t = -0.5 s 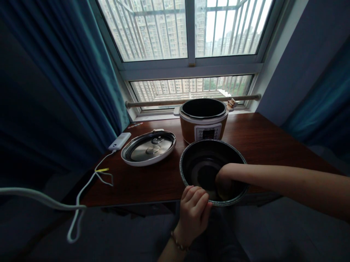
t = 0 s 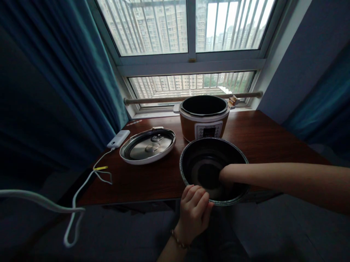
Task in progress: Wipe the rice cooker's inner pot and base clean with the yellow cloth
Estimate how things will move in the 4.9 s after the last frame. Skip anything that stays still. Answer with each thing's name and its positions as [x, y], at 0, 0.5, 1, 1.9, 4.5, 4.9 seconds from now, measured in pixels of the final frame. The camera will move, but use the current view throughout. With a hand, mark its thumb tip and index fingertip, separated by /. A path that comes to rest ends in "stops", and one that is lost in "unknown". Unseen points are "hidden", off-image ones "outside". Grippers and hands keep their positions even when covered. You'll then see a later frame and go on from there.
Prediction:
gold inner pot with black interior: [214, 170] [215, 172] [215, 171] [215, 171] [227, 172] [224, 168]
yellow cloth with grey back: [234, 171] [247, 148] [242, 182] [240, 168] [264, 190] [259, 181]
left hand: [208, 202]/[212, 198] [208, 202]/[212, 198] [208, 202]/[213, 198] [207, 200]/[211, 201] [209, 201]/[214, 206] [206, 193]/[209, 198]
right hand: [213, 181]/[214, 179] [231, 159]/[228, 158] [231, 182]/[231, 185] [241, 163]/[242, 171] [244, 169]/[239, 166] [254, 162]/[243, 165]

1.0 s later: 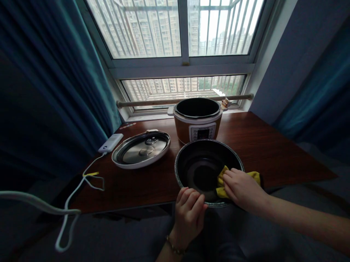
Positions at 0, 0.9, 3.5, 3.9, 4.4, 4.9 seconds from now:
gold inner pot with black interior: [209, 172] [209, 172] [220, 173] [217, 169] [215, 168] [211, 171]
yellow cloth with grey back: [235, 182] [233, 168] [255, 189] [251, 180] [248, 179] [241, 175]
left hand: [202, 204]/[207, 199] [201, 201]/[206, 203] [203, 202]/[208, 207] [200, 195]/[203, 200] [196, 197]/[197, 189] [196, 208]/[199, 200]
right hand: [225, 182]/[225, 186] [233, 163]/[235, 171] [237, 169]/[232, 167] [245, 161]/[236, 165] [247, 166]/[240, 166] [225, 198]/[227, 191]

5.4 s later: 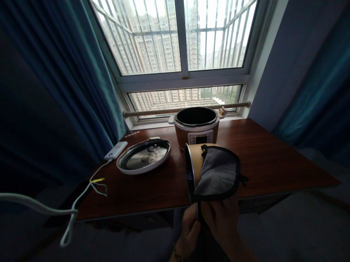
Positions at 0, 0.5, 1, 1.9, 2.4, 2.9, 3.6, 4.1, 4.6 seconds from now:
gold inner pot with black interior: [207, 178] [213, 181] [213, 181] [210, 181] [209, 181] [210, 176] [210, 175] [209, 176] [207, 177]
yellow cloth with grey back: [219, 175] [245, 184] [258, 186] [227, 180] [230, 184] [231, 188] [230, 188] [220, 173] [215, 179]
left hand: [197, 221]/[202, 204] [197, 225]/[200, 208] [195, 225]/[199, 208] [196, 225]/[200, 208] [201, 226]/[208, 214] [197, 212]/[201, 200] [196, 191]/[199, 200] unknown
right hand: [205, 201]/[204, 200] [246, 176]/[244, 178] [267, 193]/[250, 181] [209, 182]/[204, 168] [220, 181]/[215, 167] [238, 177]/[235, 165] [231, 185]/[235, 169] [211, 184]/[200, 169] [202, 175]/[197, 161]

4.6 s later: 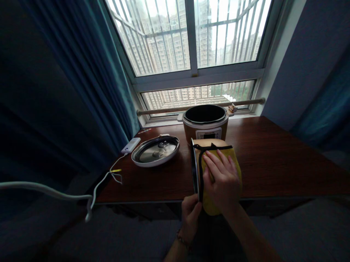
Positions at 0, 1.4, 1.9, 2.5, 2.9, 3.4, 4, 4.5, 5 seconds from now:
yellow cloth with grey back: [220, 175] [224, 190] [221, 187] [216, 182] [229, 186] [227, 186] [223, 183] [245, 184] [245, 178]
left hand: [200, 202]/[204, 200] [196, 187]/[199, 196] [198, 193]/[199, 189] [204, 202]/[211, 196] [202, 203]/[205, 191] [200, 188]/[207, 188] [207, 214]/[211, 204] [222, 221]/[225, 207] [241, 222]/[243, 209]
right hand: [207, 169]/[203, 156] [217, 192]/[232, 177] [237, 169]/[238, 155] [216, 169]/[208, 157] [241, 165]/[238, 152] [237, 178]/[237, 165] [213, 163]/[206, 153] [261, 164]/[255, 156] [248, 170]/[244, 158]

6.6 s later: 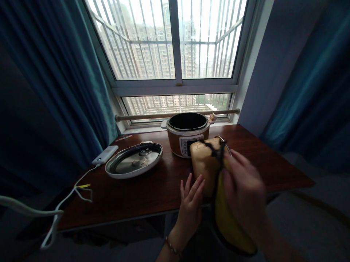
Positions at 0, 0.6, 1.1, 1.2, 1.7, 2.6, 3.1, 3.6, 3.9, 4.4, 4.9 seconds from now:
gold inner pot with black interior: [209, 167] [216, 166] [207, 173] [204, 174] [200, 176] [199, 174] [200, 172] [201, 170] [201, 171] [204, 175] [204, 171]
yellow cloth with grey back: [226, 205] [207, 178] [194, 183] [191, 184] [193, 178] [189, 176] [198, 172] [200, 192] [200, 193] [191, 191] [205, 191]
left hand: [197, 196]/[205, 183] [220, 186]/[215, 167] [213, 183]/[211, 165] [211, 179]/[211, 161] [210, 169]/[211, 157] [197, 145]/[200, 144] [214, 177]/[216, 164] [211, 207]/[216, 193] [213, 207]/[217, 193] [188, 177]/[186, 162] [217, 207]/[221, 194]
right hand: [227, 171]/[223, 154] [233, 179]/[237, 164] [226, 191]/[222, 202] [222, 191]/[218, 202] [218, 186]/[214, 198] [215, 194]/[208, 197] [216, 182]/[211, 191] [219, 167]/[208, 169] [222, 190]/[216, 199] [221, 177]/[210, 179] [223, 162]/[211, 166]

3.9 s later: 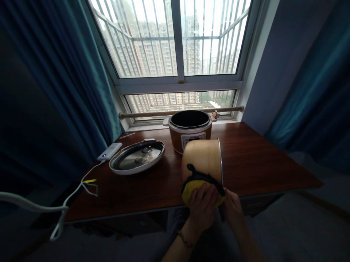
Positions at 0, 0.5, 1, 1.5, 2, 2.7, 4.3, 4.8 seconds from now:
gold inner pot with black interior: [202, 169] [205, 173] [205, 169] [204, 170] [204, 169] [206, 173] [209, 168] [212, 167]
yellow cloth with grey back: [201, 191] [191, 188] [206, 189] [202, 200] [198, 196] [202, 197] [205, 182] [190, 182]
left hand: [214, 205]/[218, 191] [189, 175]/[187, 160] [218, 205]/[222, 192] [217, 214]/[221, 204] [210, 211]/[215, 199] [215, 215]/[220, 203] [215, 195]/[220, 182] [198, 194]/[201, 183]
right hand: [223, 189]/[217, 197] [222, 176]/[211, 178] [224, 161]/[212, 165] [221, 185]/[212, 185] [216, 157]/[209, 159] unknown

